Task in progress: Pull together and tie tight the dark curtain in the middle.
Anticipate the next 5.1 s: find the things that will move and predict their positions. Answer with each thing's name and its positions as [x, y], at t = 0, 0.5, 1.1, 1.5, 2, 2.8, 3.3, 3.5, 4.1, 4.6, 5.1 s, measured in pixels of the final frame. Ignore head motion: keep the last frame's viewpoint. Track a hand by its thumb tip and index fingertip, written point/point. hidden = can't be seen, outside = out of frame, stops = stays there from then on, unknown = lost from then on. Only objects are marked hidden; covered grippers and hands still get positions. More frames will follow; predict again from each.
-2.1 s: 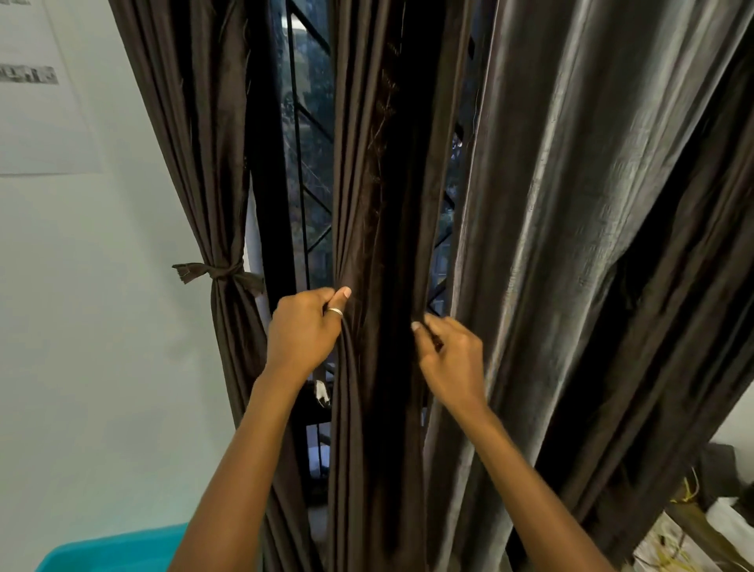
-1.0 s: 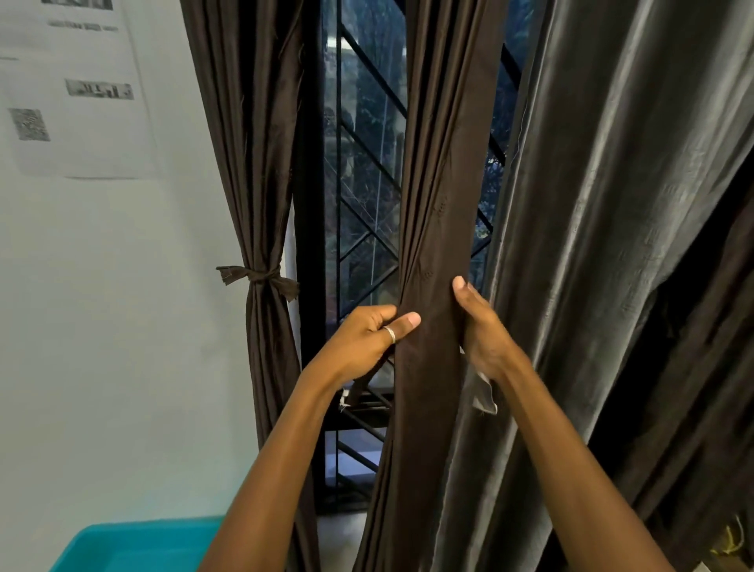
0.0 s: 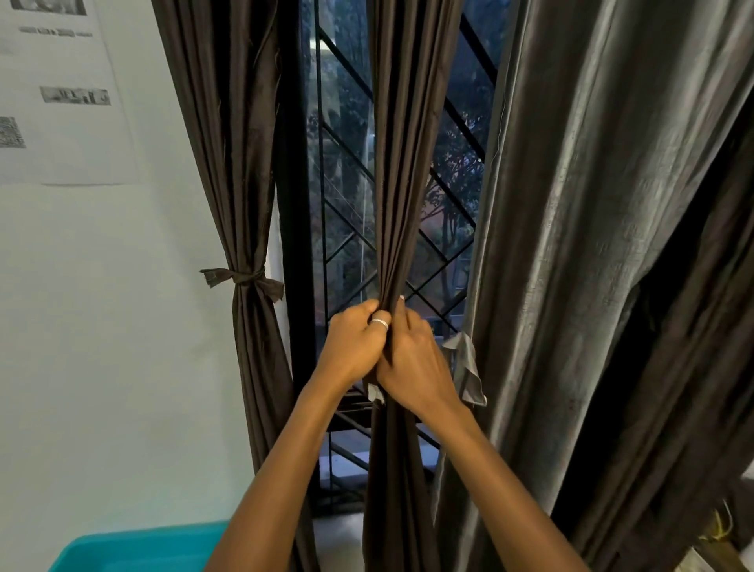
dark brown curtain: [394, 277] [386, 280] [384, 280] [407, 279] [424, 281] [420, 278] [422, 277] [420, 276] [416, 277] [423, 273] [427, 268]
left hand: [383, 310]/[387, 328] [388, 304]/[392, 305] [383, 299]/[374, 304] [413, 314]/[392, 296] [427, 317]/[407, 312] [402, 308]/[420, 307] [429, 320]/[412, 303] [420, 310]/[413, 296] [406, 300]/[407, 313] [422, 294]/[423, 306] [426, 292]/[425, 302]
right hand: [376, 342]/[396, 295] [417, 315]/[400, 306] [409, 305]/[409, 313] [418, 299]/[425, 295] [438, 308]/[428, 298] [423, 335]/[414, 300] [406, 339]/[412, 297] [406, 340]/[410, 298] [445, 335]/[442, 339] [437, 310]/[437, 300] [443, 271]/[449, 276]

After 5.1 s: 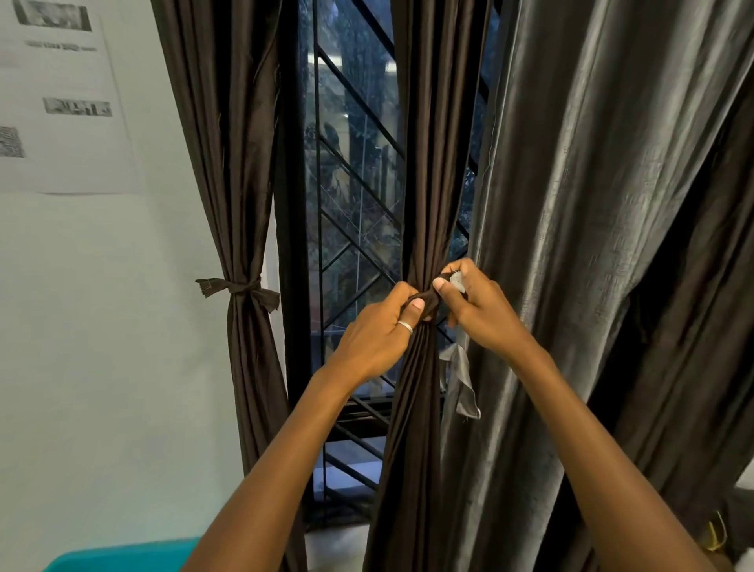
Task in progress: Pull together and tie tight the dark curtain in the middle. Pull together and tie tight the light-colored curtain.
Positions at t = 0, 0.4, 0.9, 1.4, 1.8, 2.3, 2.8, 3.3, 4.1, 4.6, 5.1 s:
dark brown curtain: [422, 278] [437, 277] [437, 275] [432, 276] [421, 279] [417, 281] [420, 281] [411, 285] [399, 291] [406, 297] [408, 298]
left hand: [421, 302]/[420, 312] [441, 310]/[438, 316] [430, 304]/[431, 314] [426, 303]/[431, 311] [418, 304]/[424, 311] [411, 301]/[416, 312] [413, 300]/[419, 311] [406, 300]/[412, 301] [376, 306]/[375, 305] [394, 340]/[391, 327] [408, 372]/[431, 378]
right hand: [438, 281]/[444, 286] [445, 282]/[467, 277] [458, 279]/[455, 273] [450, 265]/[442, 275] [436, 276]/[436, 263] [424, 297]/[439, 324] [412, 332]/[433, 331] [429, 312]/[431, 296] [438, 321]/[431, 310] [432, 341]/[430, 332] [477, 383]/[473, 384]

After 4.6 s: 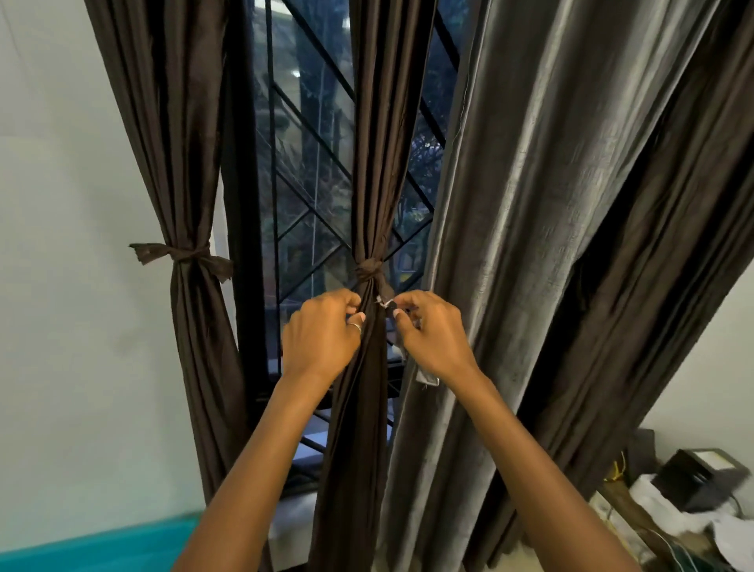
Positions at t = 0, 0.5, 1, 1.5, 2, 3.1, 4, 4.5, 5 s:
light gray curtain: [504, 254] [504, 254] [538, 275] [529, 277] [499, 270] [552, 285] [609, 298] [585, 285] [555, 287]
left hand: [361, 310]/[358, 297] [375, 343]/[397, 347] [455, 308]/[420, 317] [423, 321]/[422, 324] [383, 330]/[383, 332] [455, 351]/[454, 354] [508, 340]/[499, 357] [479, 337]/[482, 353] [450, 329]/[450, 349]
right hand: [399, 311]/[396, 302] [440, 350]/[436, 351] [471, 353]/[466, 355] [478, 331]/[486, 328] [505, 316]/[521, 329] [464, 351]/[470, 358] [500, 362]/[507, 375] [517, 355]/[517, 353] [568, 319]/[590, 337]

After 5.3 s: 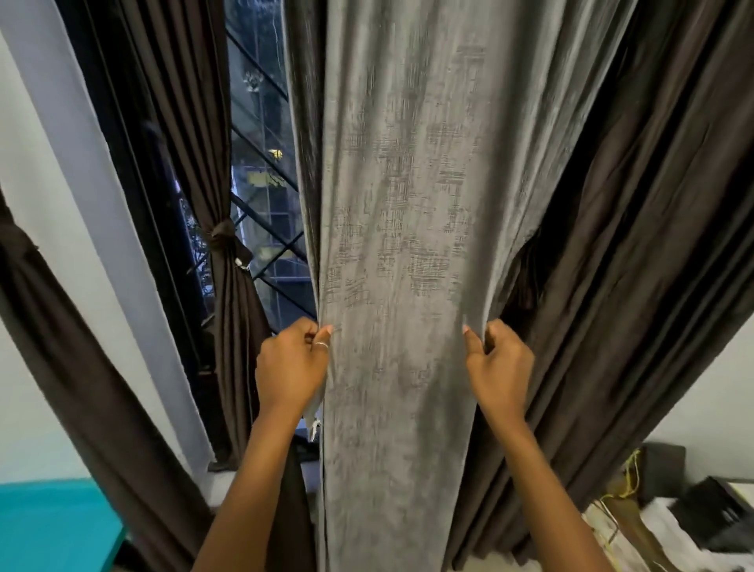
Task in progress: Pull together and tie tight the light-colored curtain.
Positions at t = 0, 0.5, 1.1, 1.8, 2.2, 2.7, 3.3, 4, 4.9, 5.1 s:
light gray curtain: [406, 271] [427, 275] [440, 274] [438, 259] [436, 253] [449, 267] [464, 270] [459, 267] [443, 273] [427, 273]
left hand: [326, 326]/[312, 353] [365, 334]/[355, 361] [389, 328]/[378, 354] [374, 330]/[359, 363] [367, 326]/[345, 359] [392, 335]/[371, 367] [393, 327]/[373, 363] [385, 332]/[363, 357] [386, 326]/[366, 352] [394, 329]/[374, 355]
right hand: [468, 331]/[490, 356] [379, 359]/[379, 372] [387, 359]/[383, 360] [471, 310]/[497, 293] [489, 323]/[502, 341] [431, 359]/[434, 365] [392, 363]/[386, 364] [474, 336]/[471, 335] [478, 364]/[489, 350] [438, 367]/[432, 357]

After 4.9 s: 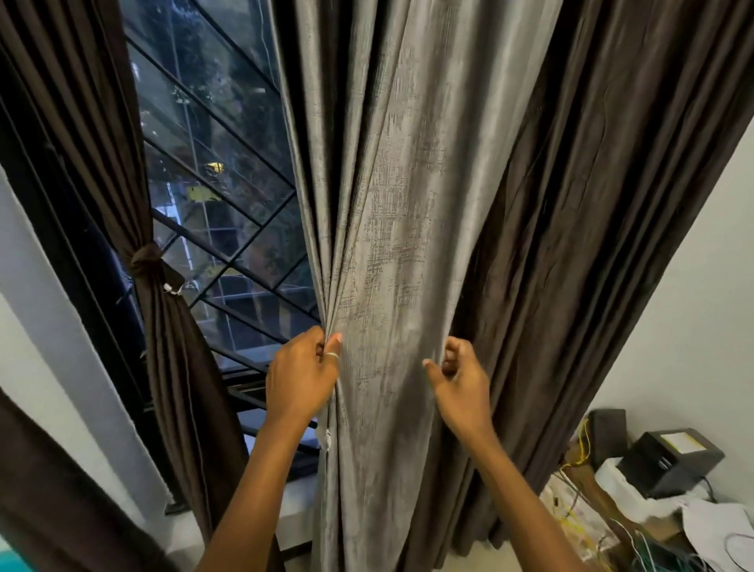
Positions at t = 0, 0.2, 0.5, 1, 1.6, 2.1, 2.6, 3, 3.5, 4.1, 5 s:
light gray curtain: [386, 277] [371, 278] [358, 282] [362, 279] [360, 277] [366, 281] [363, 282] [353, 278] [358, 276] [364, 278] [374, 285]
left hand: [336, 335]/[318, 364] [343, 337]/[326, 366] [343, 341]/[329, 367] [351, 344]/[340, 367] [344, 341]/[351, 355] [349, 365]/[364, 368] [348, 351]/[358, 358] [336, 333]/[328, 353] [346, 342]/[354, 330] [353, 358]/[329, 346] [381, 372]/[369, 382]
right hand: [429, 361]/[437, 346] [392, 369]/[385, 360] [354, 357]/[347, 358] [344, 367]/[336, 358] [356, 373]/[353, 343] [365, 377]/[353, 338] [374, 365]/[369, 339] [362, 356]/[370, 342] [366, 376]/[356, 349] [364, 346]/[387, 342] [373, 354]/[391, 363]

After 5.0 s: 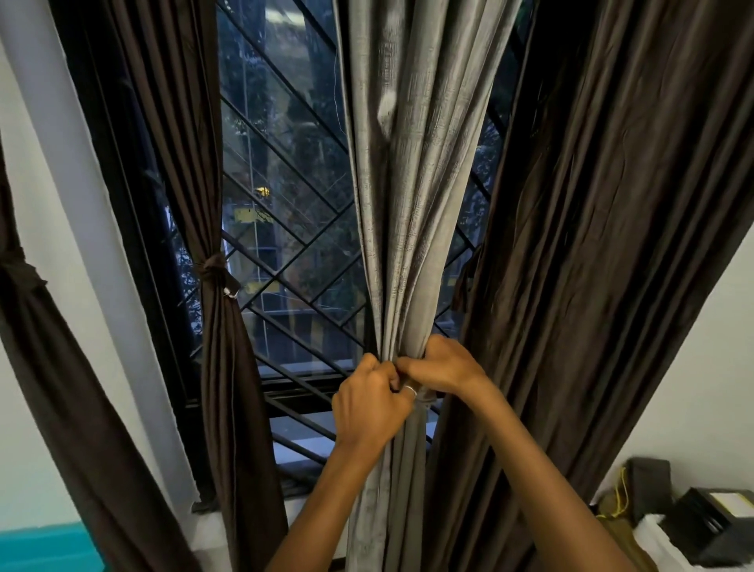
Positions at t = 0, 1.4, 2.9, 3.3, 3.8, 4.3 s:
light gray curtain: [403, 301] [391, 300] [379, 319] [380, 319] [387, 325] [393, 319]
left hand: [405, 382]/[393, 389] [399, 343]/[401, 377] [386, 360]/[390, 377] [383, 367]/[377, 369] [385, 361]/[374, 365] [399, 346]/[387, 364]
right hand: [398, 365]/[414, 374] [390, 383]/[386, 344] [395, 352]/[397, 346] [388, 354]/[393, 349] [391, 356]/[388, 357] [391, 389]/[393, 361]

